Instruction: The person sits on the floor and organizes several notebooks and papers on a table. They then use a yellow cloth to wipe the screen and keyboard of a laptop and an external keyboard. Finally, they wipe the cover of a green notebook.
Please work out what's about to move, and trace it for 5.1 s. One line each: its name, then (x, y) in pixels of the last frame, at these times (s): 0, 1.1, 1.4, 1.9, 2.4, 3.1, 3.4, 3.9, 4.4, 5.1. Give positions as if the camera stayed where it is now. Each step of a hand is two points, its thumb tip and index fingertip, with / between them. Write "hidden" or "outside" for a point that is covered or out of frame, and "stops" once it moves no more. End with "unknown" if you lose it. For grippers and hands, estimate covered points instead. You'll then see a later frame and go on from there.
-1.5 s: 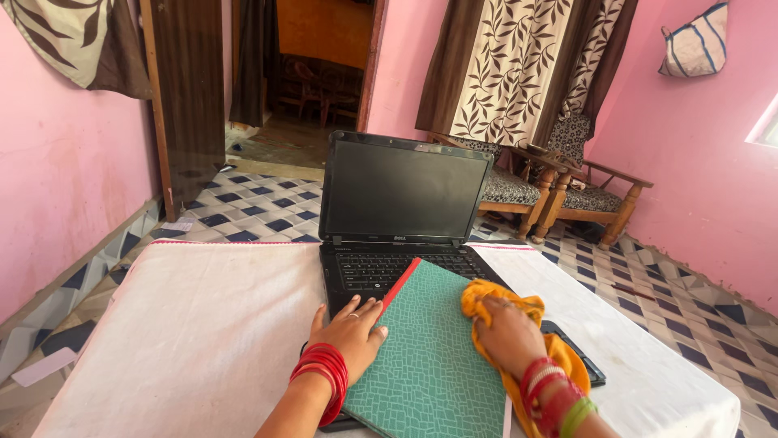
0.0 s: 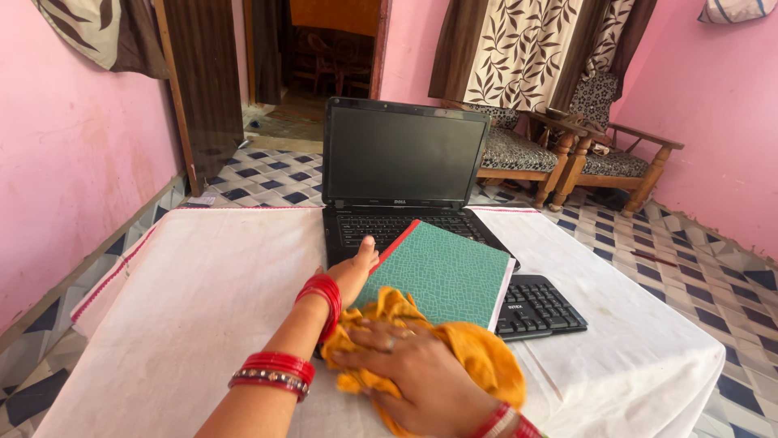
yellow-orange cloth: (425, 355) (437, 264) (497, 270) (503, 310) (503, 332) (566, 313) (571, 312) (574, 318) (586, 323) (574, 317)
green notebook with red spine: (432, 292) (428, 320) (428, 313) (425, 314) (417, 313) (419, 307) (422, 309) (424, 304) (422, 304) (382, 301)
left hand: (371, 240)/(375, 251) (387, 258)/(365, 241) (394, 287)/(372, 257) (393, 285)/(378, 257) (394, 285)/(374, 257) (396, 284)/(373, 256) (400, 290)/(366, 274) (400, 287)/(368, 281) (401, 290)/(368, 281) (333, 288)/(311, 269)
right hand: (373, 391)/(337, 355) (393, 250)/(387, 239) (454, 243)/(454, 234) (456, 312)/(444, 281) (477, 343)/(456, 309) (518, 283)/(535, 277) (513, 297)/(541, 272) (521, 307)/(530, 286) (530, 312)/(547, 286) (425, 339)/(444, 315)

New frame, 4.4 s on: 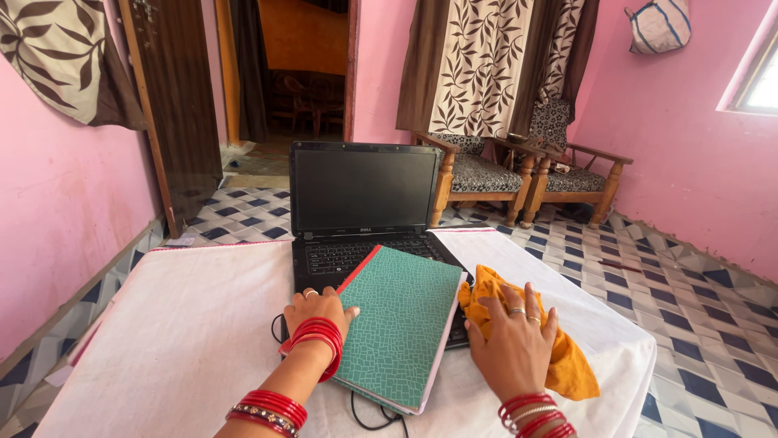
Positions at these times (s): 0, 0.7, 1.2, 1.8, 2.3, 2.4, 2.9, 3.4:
green notebook with red spine: (389, 324) (347, 323) (225, 302) (234, 295) (215, 293) (215, 293) (215, 293) hidden
left hand: (357, 310)/(327, 305) (290, 313)/(270, 297) (154, 312)/(123, 302) (178, 302)/(155, 296) (277, 292)/(277, 278) (323, 294)/(326, 284) outside/(629, 435) outside
right hand: (471, 321)/(485, 296) (373, 353)/(393, 330) (249, 316)/(270, 286) (239, 324)/(258, 317) (289, 306)/(303, 288) (335, 310)/(348, 292) outside/(646, 421) outside

